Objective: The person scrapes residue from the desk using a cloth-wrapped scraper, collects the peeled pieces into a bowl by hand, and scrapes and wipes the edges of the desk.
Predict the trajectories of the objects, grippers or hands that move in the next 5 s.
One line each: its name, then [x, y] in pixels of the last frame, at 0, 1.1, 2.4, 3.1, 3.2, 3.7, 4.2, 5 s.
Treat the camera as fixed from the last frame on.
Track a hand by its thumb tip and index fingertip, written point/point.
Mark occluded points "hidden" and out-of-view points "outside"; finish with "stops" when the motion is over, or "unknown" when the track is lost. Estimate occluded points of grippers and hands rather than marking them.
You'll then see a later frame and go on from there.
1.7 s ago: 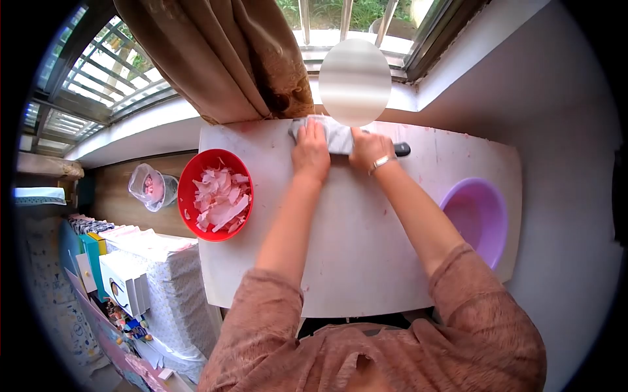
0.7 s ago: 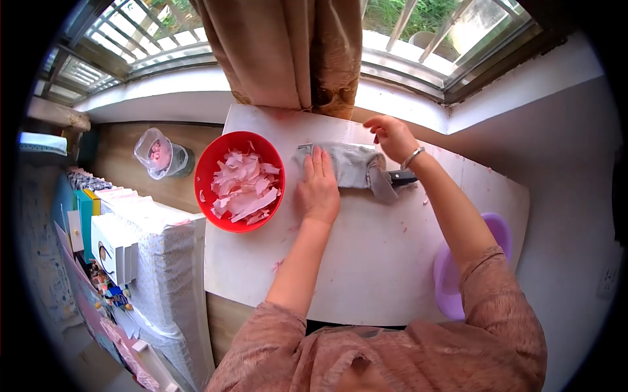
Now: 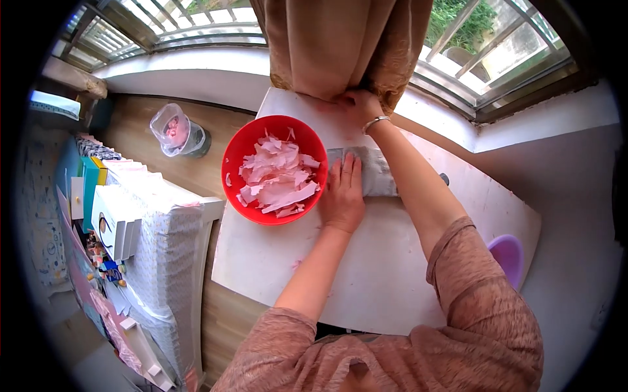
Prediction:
gray cloth: [371, 171] [368, 172] [365, 137] [367, 152] [375, 180] [382, 232] [385, 215] [411, 184]
black-handled cleaver: [381, 174] [375, 175] [378, 145] [380, 162] [386, 188] [392, 241] [396, 225] [421, 196]
left hand: [349, 183]/[355, 160] [349, 185]/[355, 161] [342, 138]/[341, 122] [344, 149]/[347, 129] [352, 178]/[355, 157] [360, 234]/[367, 208] [362, 211]/[373, 189] [388, 179]/[398, 163]
right hand: [337, 102]/[338, 98] [326, 104]/[328, 97] [389, 160]/[384, 132] [388, 177]/[388, 150] [394, 207]/[395, 173] [396, 258]/[400, 225] [400, 242]/[403, 210] [426, 212]/[428, 185]

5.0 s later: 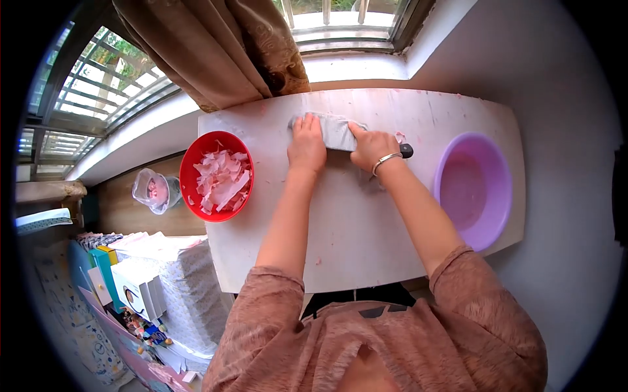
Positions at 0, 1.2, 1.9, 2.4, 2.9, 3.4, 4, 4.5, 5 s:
gray cloth: [336, 132] [349, 158] [352, 159] [355, 178] [356, 205] [352, 192] [357, 171] [357, 161] [348, 141]
black-handled cleaver: [350, 138] [361, 167] [364, 168] [367, 187] [368, 212] [365, 197] [368, 178] [370, 169] [362, 149]
left hand: [313, 138]/[316, 121] [326, 153]/[333, 136] [327, 160]/[336, 141] [332, 176]/[339, 156] [333, 208]/[340, 186] [329, 197]/[330, 174] [336, 172]/[337, 151] [339, 160]/[340, 141] [329, 143]/[330, 124]
right hand: [361, 149]/[353, 126] [370, 180]/[369, 151] [373, 187]/[371, 156] [376, 200]/[373, 168] [377, 231]/[374, 195] [378, 208]/[372, 180] [381, 188]/[375, 161] [378, 181]/[376, 154] [370, 161]/[367, 138]

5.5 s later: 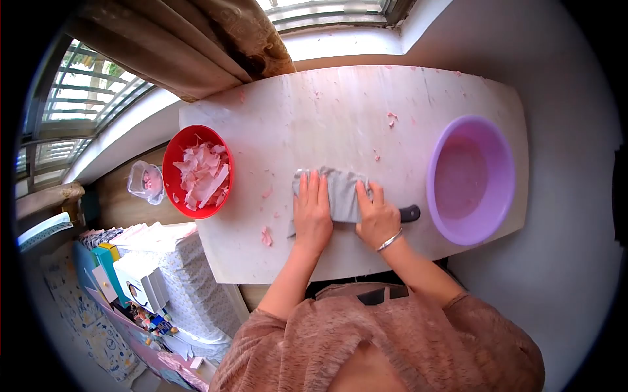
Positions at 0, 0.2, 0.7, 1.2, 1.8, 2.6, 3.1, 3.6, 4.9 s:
gray cloth: [341, 195] [351, 204] [363, 206] [373, 192] [381, 168] [355, 232] [408, 243] [456, 239] [471, 240]
black-handled cleaver: [354, 200] [363, 208] [375, 213] [383, 202] [391, 183] [385, 233] [431, 248] [473, 244] [473, 250]
purple plastic basin: [470, 180] [470, 180] [470, 180] [470, 180] [470, 180] [470, 180] [466, 178] [432, 162] [421, 162]
left hand: [320, 202]/[320, 179] [330, 209]/[333, 186] [344, 206]/[349, 184] [359, 183]/[370, 165] [364, 165]/[375, 148] [393, 190]/[388, 173] [427, 160]/[425, 160] [375, 144]/[373, 145] [463, 231]/[476, 218]
right hand: [366, 213]/[361, 184] [374, 224]/[369, 192] [381, 230]/[379, 196] [380, 217]/[394, 182] [383, 196]/[400, 163] [373, 252]/[379, 221] [425, 260]/[431, 234] [471, 255]/[474, 235] [471, 258]/[483, 244]

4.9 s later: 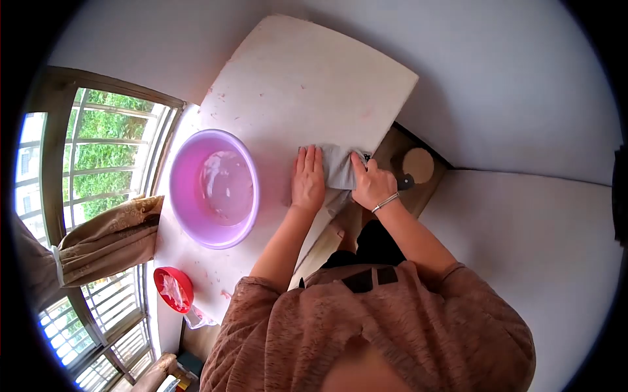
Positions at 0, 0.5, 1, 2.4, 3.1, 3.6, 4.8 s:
gray cloth: [336, 169] [339, 178] [343, 179] [370, 140] [371, 139] [396, 131] [345, 202]
black-handled cleaver: [352, 171] [354, 171] [354, 177] [382, 142] [384, 141] [401, 130] [354, 195]
left hand: [316, 173]/[316, 150] [313, 198]/[321, 177] [329, 187]/[333, 161] [359, 136]/[363, 123] [357, 134]/[366, 121] [385, 126]/[396, 110] [328, 199]/[339, 181]
right hand: [361, 179]/[356, 155] [367, 189]/[359, 159] [364, 192]/[356, 163] [386, 155]/[387, 128] [385, 156]/[389, 128] [396, 154]/[408, 124] [354, 221]/[360, 190]

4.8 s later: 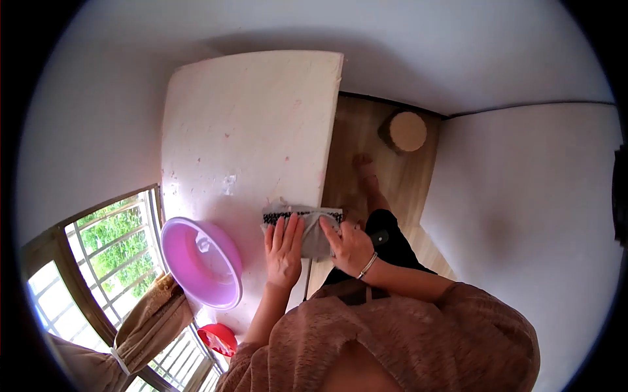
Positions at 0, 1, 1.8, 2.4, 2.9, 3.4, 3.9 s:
gray cloth: [313, 237] [307, 203] [309, 231] [320, 237] [321, 234] [323, 233] [323, 228]
black-handled cleaver: [320, 226] [321, 199] [315, 225] [310, 224] [309, 225] [314, 222] [312, 218]
left hand: [294, 243]/[297, 221] [287, 203]/[298, 183] [287, 237]/[298, 217] [315, 254]/[319, 241] [319, 253]/[326, 242] [325, 253]/[331, 244] [325, 248]/[332, 239]
right hand: [333, 248]/[323, 221] [329, 215]/[326, 184] [324, 246]/[322, 215] [317, 241]/[320, 217] [315, 241]/[319, 214] [314, 237]/[324, 215] [314, 233]/[323, 210]

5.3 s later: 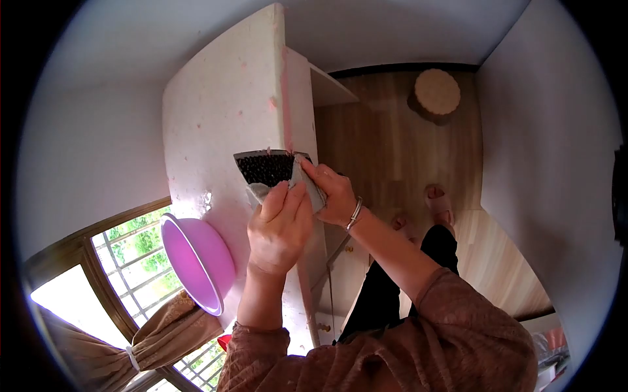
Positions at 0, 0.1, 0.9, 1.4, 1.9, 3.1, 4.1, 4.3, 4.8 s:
gray cloth: [306, 187] [309, 194] [304, 191] [308, 203] [306, 174] [310, 186] [306, 193] [298, 158] [307, 169]
black-handled cleaver: [281, 171] [282, 180] [275, 174] [286, 190] [280, 157] [285, 170] [277, 180] [267, 139] [281, 152]
left hand: [298, 208]/[305, 196] [301, 219]/[307, 207] [293, 218]/[298, 204] [311, 227]/[316, 214] [304, 201]/[309, 187] [312, 207]/[316, 199] [300, 213]/[307, 205] [293, 179]/[296, 168] [311, 193]/[314, 181]
right hand: [310, 202]/[302, 156] [311, 211]/[305, 169] [312, 208]/[302, 165] [306, 221]/[305, 181] [304, 195]/[302, 150] [306, 206]/[305, 163] [308, 212]/[303, 164] [300, 181]/[297, 132] [304, 187]/[303, 146]

